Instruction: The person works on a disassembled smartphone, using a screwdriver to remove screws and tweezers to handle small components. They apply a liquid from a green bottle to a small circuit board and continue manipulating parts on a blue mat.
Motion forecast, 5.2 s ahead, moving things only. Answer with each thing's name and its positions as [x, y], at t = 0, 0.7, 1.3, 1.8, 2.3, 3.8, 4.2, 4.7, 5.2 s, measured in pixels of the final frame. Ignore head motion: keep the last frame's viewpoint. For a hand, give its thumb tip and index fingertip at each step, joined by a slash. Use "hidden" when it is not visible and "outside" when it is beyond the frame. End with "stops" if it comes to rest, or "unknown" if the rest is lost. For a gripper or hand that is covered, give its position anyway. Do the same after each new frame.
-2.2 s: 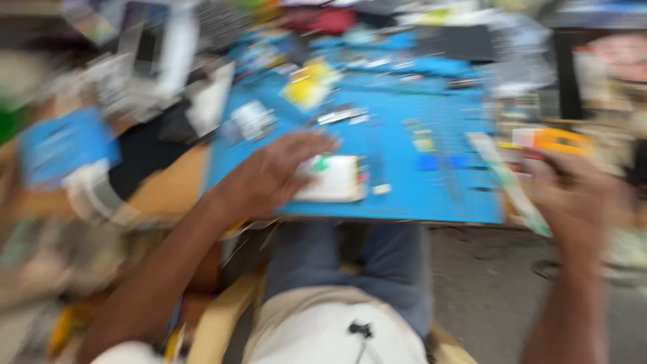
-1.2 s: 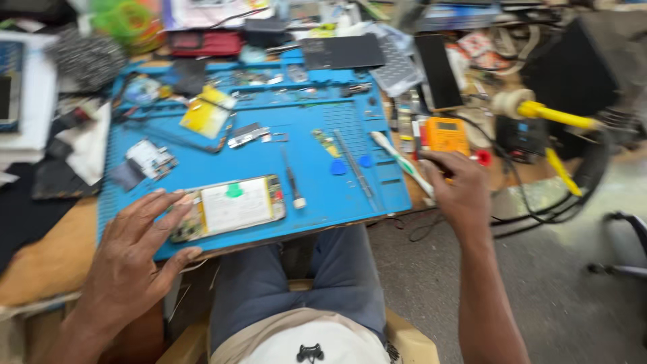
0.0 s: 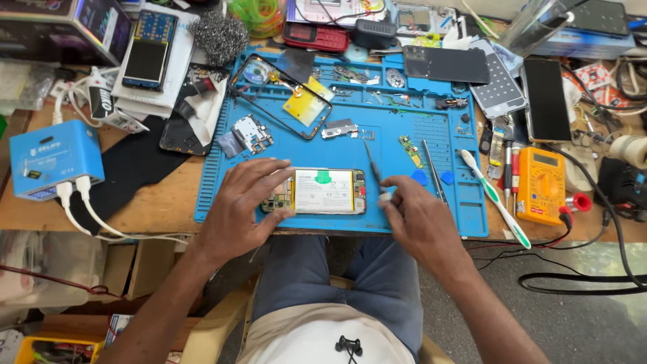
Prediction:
black screwdriver with white cap: [376, 174] [400, 195] [393, 207] [437, 166] [368, 144] [362, 146] [364, 145] [361, 146] [358, 148]
left hand: [292, 215]/[289, 170] [338, 197]/[347, 171] [346, 181]/[347, 191] [283, 177]/[279, 191] [289, 196]/[275, 145] stops
right hand: [384, 205]/[388, 185] [427, 219]/[427, 203] [423, 232]/[423, 211] [435, 171]/[447, 160] [365, 155]/[385, 127] [362, 158]/[374, 127] [366, 158]/[377, 128] [364, 158]/[374, 128] [357, 164]/[370, 134]

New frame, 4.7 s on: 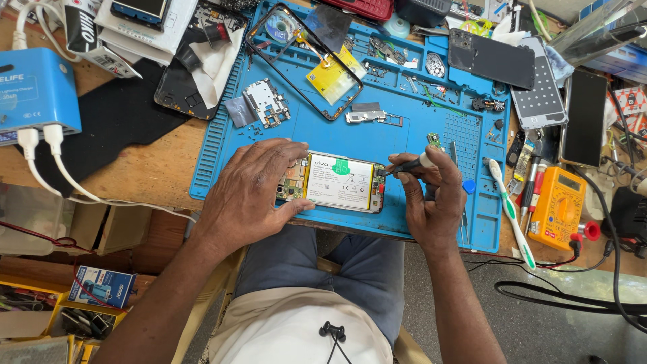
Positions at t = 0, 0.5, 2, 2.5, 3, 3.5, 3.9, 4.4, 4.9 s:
black screwdriver with white cap: [406, 166] [403, 168] [416, 180] [422, 184] [420, 181] [418, 181] [422, 178] [415, 173] [421, 180]
left hand: [310, 209]/[302, 148] [309, 211]/[300, 148] [392, 192]/[412, 158] [406, 194]/[411, 173] [403, 184]/[409, 170] [402, 186]/[409, 170] [405, 180]/[411, 169] [405, 182]/[403, 161] [411, 184]/[414, 155]
right hand: [400, 174]/[427, 148] [392, 181]/[421, 154] [397, 188]/[433, 159] [407, 190]/[438, 166] [406, 187]/[438, 164] [400, 191]/[436, 166] [406, 185]/[437, 168] [405, 179]/[425, 157] [403, 190]/[432, 167]

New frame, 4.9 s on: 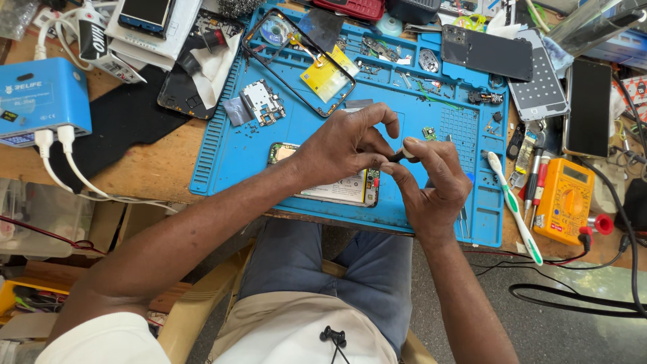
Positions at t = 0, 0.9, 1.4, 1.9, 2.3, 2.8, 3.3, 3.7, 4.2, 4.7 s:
black screwdriver with white cap: [398, 157] [394, 159] [403, 168] [401, 166] [396, 166] [392, 163] [392, 167] [400, 170] [396, 166] [398, 162]
left hand: [390, 162]/[391, 131] [394, 175]/[403, 133] [392, 174]/[405, 137] [386, 174]/[401, 139] [384, 172]/[397, 136] [388, 178]/[387, 136] [391, 184]/[390, 142] [356, 173]/[362, 133] [323, 197]/[319, 169] [324, 195]/[317, 164]
right hand: [382, 168]/[407, 141] [390, 167]/[402, 134] [388, 177]/[404, 143] [387, 174]/[403, 139] [384, 173]/[398, 139] [387, 171]/[388, 138] [389, 179]/[391, 141] [389, 177]/[394, 138] [390, 172]/[397, 135] [390, 172]/[404, 136]

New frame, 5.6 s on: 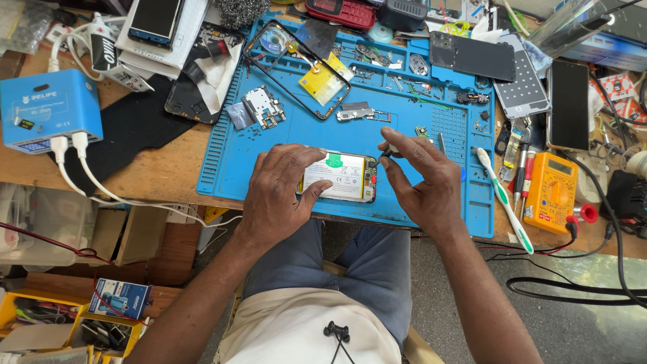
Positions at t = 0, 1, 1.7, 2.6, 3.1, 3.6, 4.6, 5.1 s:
right hand: [382, 163]/[386, 131] [390, 165]/[401, 134] [391, 167]/[403, 133] [385, 166]/[390, 136] stops

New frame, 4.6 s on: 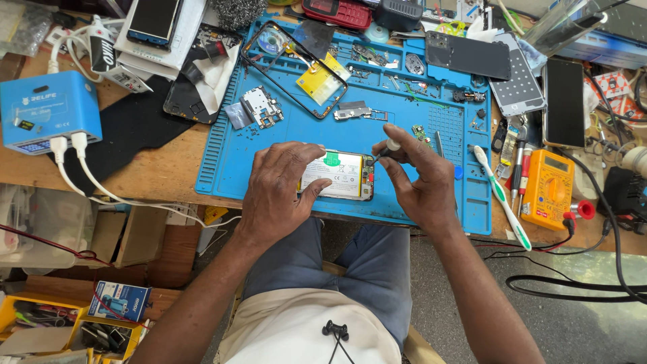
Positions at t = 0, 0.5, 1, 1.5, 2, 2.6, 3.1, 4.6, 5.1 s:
black screwdriver with white cap: [384, 152] [386, 151] [423, 142] [467, 147] [474, 174] [464, 165] [445, 163] [389, 222] [393, 219]
left hand: [328, 183]/[321, 152] [329, 183]/[322, 151] [331, 180]/[329, 162] [414, 165]/[404, 160] [300, 127]/[295, 124] [283, 135]/[288, 123] [342, 209]/[350, 153] [352, 201]/[367, 167] [355, 200]/[364, 165]
right hand: [380, 163]/[387, 126] [380, 161]/[387, 127] [417, 149]/[452, 111] [461, 153]/[508, 122] [463, 177]/[504, 158] [456, 169]/[492, 149] [440, 167]/[477, 140] [375, 216]/[385, 212] [380, 213]/[388, 209]

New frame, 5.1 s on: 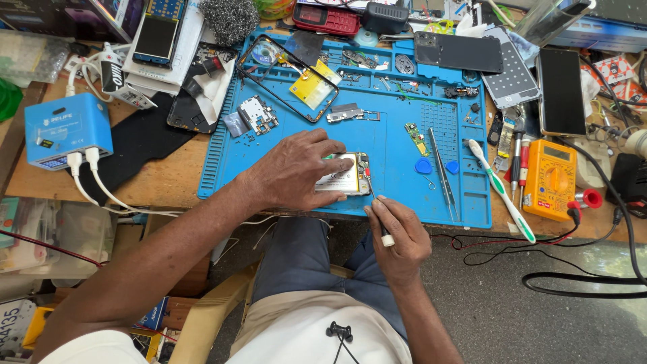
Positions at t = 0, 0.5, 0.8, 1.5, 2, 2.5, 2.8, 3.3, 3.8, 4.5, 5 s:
black screwdriver with white cap: [380, 214] [420, 177] [378, 180] [385, 172] [385, 169] [375, 171] [375, 164] [378, 157] [381, 155] [387, 157] [428, 166]
small circuit board with red patch: [364, 172] [364, 172] [362, 169] [363, 155] [363, 157] [361, 156] [354, 153] [352, 150] [356, 148] [368, 142] [379, 158]
left hand: [341, 197]/[348, 163] [338, 197]/[344, 151] [333, 199]/[339, 152] [335, 203]/[341, 149] [335, 204]/[341, 152] [335, 202]/[340, 155] [331, 183]/[334, 150] [336, 141]/[338, 145] [343, 150]/[340, 149] [349, 148]/[343, 147] [366, 166]/[374, 146]
right hand: [368, 210]/[374, 204] [403, 177]/[398, 176] [364, 180]/[375, 174] [366, 168]/[374, 165] [369, 166]/[373, 155] [371, 168]/[371, 152] [368, 160]/[366, 148] [362, 150]/[364, 147] [364, 150]/[366, 145] [373, 149]/[374, 142] [397, 162]/[391, 159]

